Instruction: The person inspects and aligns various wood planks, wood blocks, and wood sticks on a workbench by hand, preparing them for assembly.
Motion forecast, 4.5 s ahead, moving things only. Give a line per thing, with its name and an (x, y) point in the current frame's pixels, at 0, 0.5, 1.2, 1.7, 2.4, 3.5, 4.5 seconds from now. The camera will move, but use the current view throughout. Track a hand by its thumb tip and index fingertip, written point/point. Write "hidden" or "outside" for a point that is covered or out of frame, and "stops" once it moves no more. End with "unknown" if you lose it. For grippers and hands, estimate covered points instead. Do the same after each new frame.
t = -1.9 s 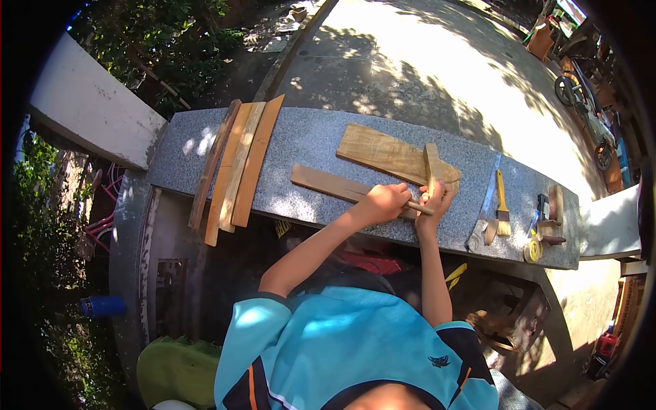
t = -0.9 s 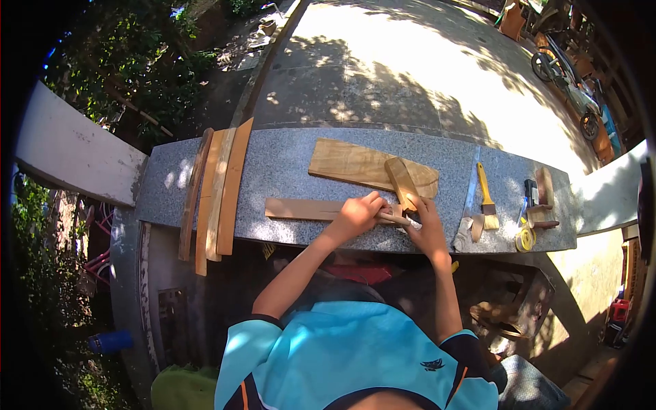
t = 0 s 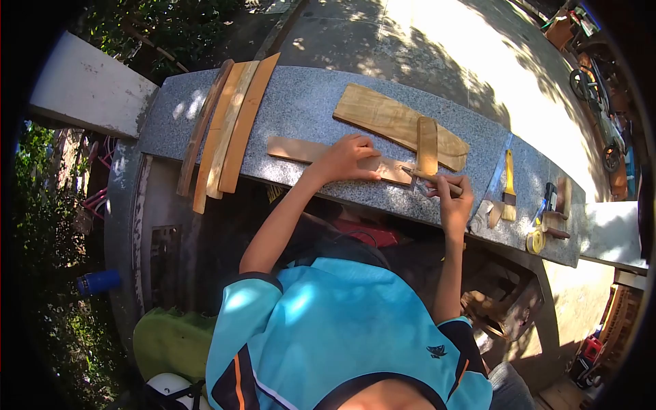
wood-handled chisel: (430, 179) (428, 155) (418, 146) (426, 156) (416, 159) (426, 159) (406, 142)
short wood block: (427, 146) (427, 146) (429, 145) (429, 144) (477, 159) (495, 164) (471, 183)
left hand: (376, 178)/(376, 155) (420, 171)/(436, 152) (426, 148)/(425, 155) (433, 163)/(426, 169) (431, 168)/(420, 170) (432, 169)/(422, 173) (412, 154)/(406, 155)
right hand: (440, 177)/(442, 179) (420, 159)/(431, 164) (419, 161)/(439, 144) (418, 162)/(439, 145) (473, 171)/(470, 157) (490, 174)/(495, 160) (462, 188)/(469, 182)

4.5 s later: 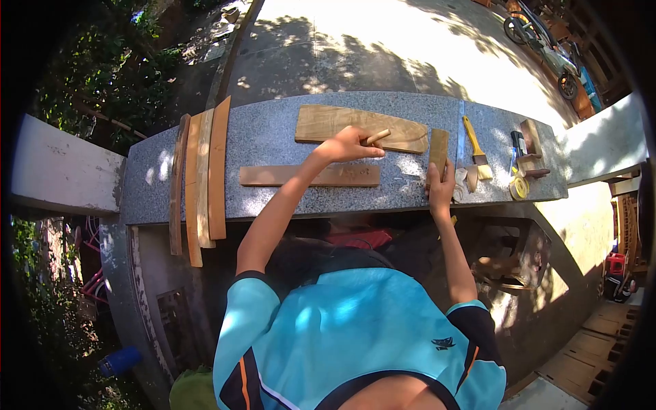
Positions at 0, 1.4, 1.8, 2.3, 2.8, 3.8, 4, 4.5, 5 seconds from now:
wood-handled chisel: (367, 141) (374, 159) (365, 119) (382, 128) (387, 129) stops
short wood block: (438, 157) (418, 143) (418, 143) (419, 142) (418, 142) (417, 100) (477, 60) (459, 51) (433, 79)
narrow flat wood plank: (310, 175) (325, 173) stops
left hand: (376, 150)/(371, 153) (369, 159)/(380, 149) (372, 105)/(382, 120) (392, 110)/(394, 127) (400, 114)/(399, 131) (408, 119)/(399, 130) (406, 120)/(398, 131) (404, 116)/(398, 127) (401, 114)/(395, 124)
right hand: (431, 165)/(436, 158) (413, 155)/(423, 143) (415, 153)/(423, 144) (414, 152)/(421, 143) (414, 153)/(423, 143) (433, 95)/(444, 76) (469, 68)/(471, 57) (456, 56)/(449, 53) (441, 71)/(434, 73)

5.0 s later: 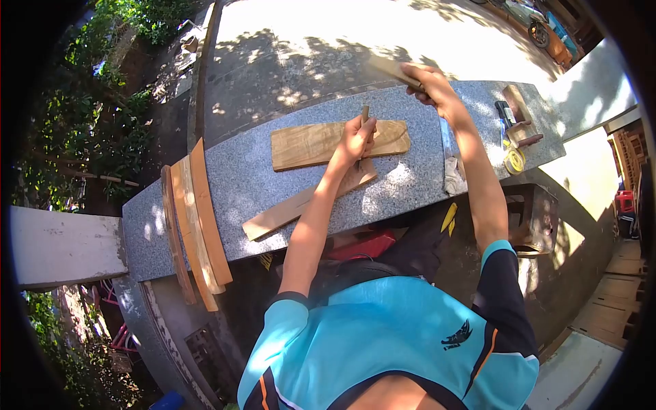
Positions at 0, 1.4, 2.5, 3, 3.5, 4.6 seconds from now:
wood-handled chisel: (363, 133) (365, 146) hidden hidden (398, 182) (431, 234)
short wood block: (398, 74) (380, 96) (436, 140) (442, 142) (342, 190) (422, 181)
narrow flat wood plank: (310, 199) (310, 204) (309, 205) (311, 202) (309, 203) (383, 167)
wide wood board: (339, 142) (339, 142) (339, 142) (339, 142) (335, 138) (267, 151)
left hand: (373, 119)/(370, 131) (362, 193)/(353, 167) (360, 187)/(353, 177) (353, 174)/(352, 172) (345, 158)/(338, 120) (389, 159)/(375, 135)
right hand: (404, 64)/(398, 66) (373, 102)/(370, 101) (415, 165)/(424, 135) (420, 162)/(428, 136) (359, 204)/(354, 177) (416, 193)/(414, 192)

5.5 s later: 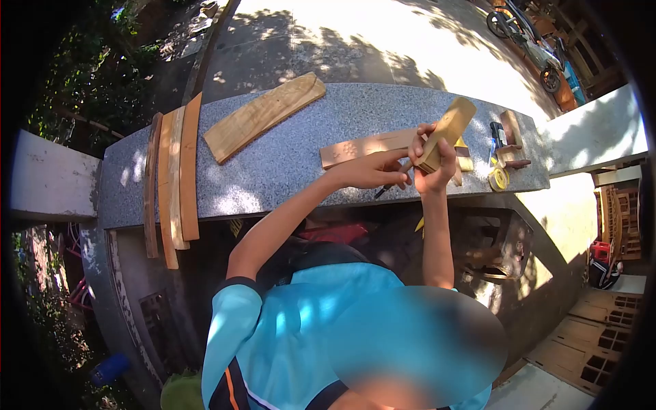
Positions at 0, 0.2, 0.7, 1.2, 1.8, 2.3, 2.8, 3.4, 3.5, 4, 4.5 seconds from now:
wood-handled chisel: (396, 178) (355, 134) (346, 121) (345, 123) (353, 128) (351, 126) (348, 123) (352, 122) (353, 122) stops
short wood block: (445, 134) (423, 118) (390, 108) (389, 109) (389, 109) (388, 108) (388, 108) (386, 82) (379, 94) (378, 98) (403, 82)
left hand: (406, 177)/(417, 164) (360, 142)/(362, 146) (353, 112)/(351, 125) (353, 114)/(351, 129) (365, 123)/(374, 125) (364, 121)/(370, 126) (358, 117)/(364, 122) (360, 127)/(363, 131) (361, 125)/(363, 129) (364, 118)/(368, 124) (362, 119)/(367, 124)
right hand: (442, 142)/(431, 127) (415, 125)/(408, 111) (377, 113)/(387, 110) (376, 114)/(386, 112) (376, 115)/(386, 112) (375, 115)/(387, 112) (374, 116)/(386, 113) (383, 87)/(391, 66) (382, 98)/(383, 84) (391, 84)/(388, 75) (409, 80)/(412, 70)

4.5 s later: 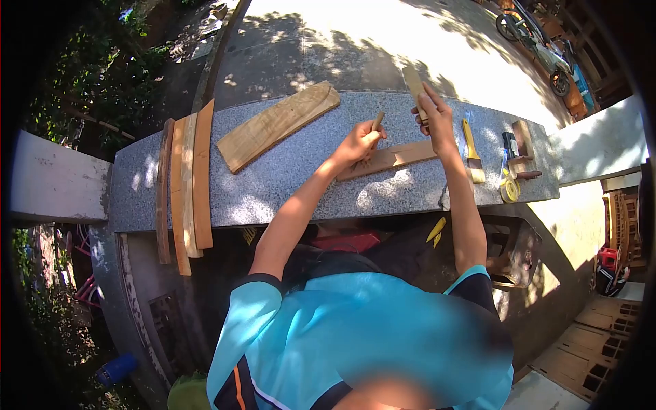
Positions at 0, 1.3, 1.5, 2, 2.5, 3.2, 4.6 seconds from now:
wood-handled chisel: (373, 133) (350, 164) (360, 130) (364, 141) (366, 142) (370, 150) (376, 150)
short wood block: (418, 94) (404, 115) (403, 114) (400, 116) (396, 118) (394, 118) (412, 150)
left hand: (377, 132)/(382, 136) (359, 171)/(350, 160) (373, 116)/(364, 128) (382, 133)/(366, 145) (385, 131)/(365, 146) (391, 140)/(372, 153) (392, 157)/(384, 165)
right hand: (425, 93)/(428, 82) (400, 116)/(414, 105) (399, 117)/(412, 106) (395, 118)/(408, 106) (391, 121)/(403, 109) (389, 122)/(401, 108) (413, 173)/(432, 134)

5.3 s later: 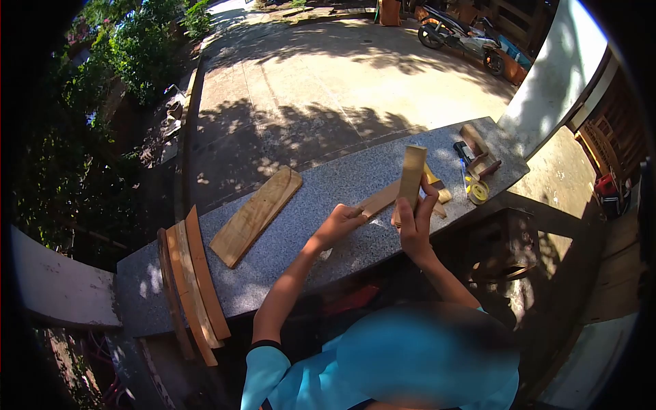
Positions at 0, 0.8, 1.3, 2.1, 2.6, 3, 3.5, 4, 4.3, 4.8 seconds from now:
wood-handled chisel: (351, 214) (358, 214) (317, 218) (317, 209) (317, 212) (310, 219) (313, 203) (348, 205) (318, 206) (324, 208)
short wood block: (410, 182) (413, 180) (376, 167) (371, 168) (374, 168) (373, 169) (366, 170) stops
left hand: (367, 219)/(363, 229) (372, 215)/(363, 222) (333, 222)/(330, 223) (318, 187)/(325, 195) (308, 191)/(318, 202) (306, 202)/(311, 217) (318, 189)/(320, 203) (361, 204)/(346, 216) (324, 184)/(316, 205) (333, 193)/(323, 211)
right hand: (394, 203)/(407, 176) (412, 184)/(414, 177) (373, 170)/(381, 163) (366, 171)/(379, 161) (367, 172)/(381, 161) (365, 175)/(379, 162) (360, 176)/(374, 162) stops

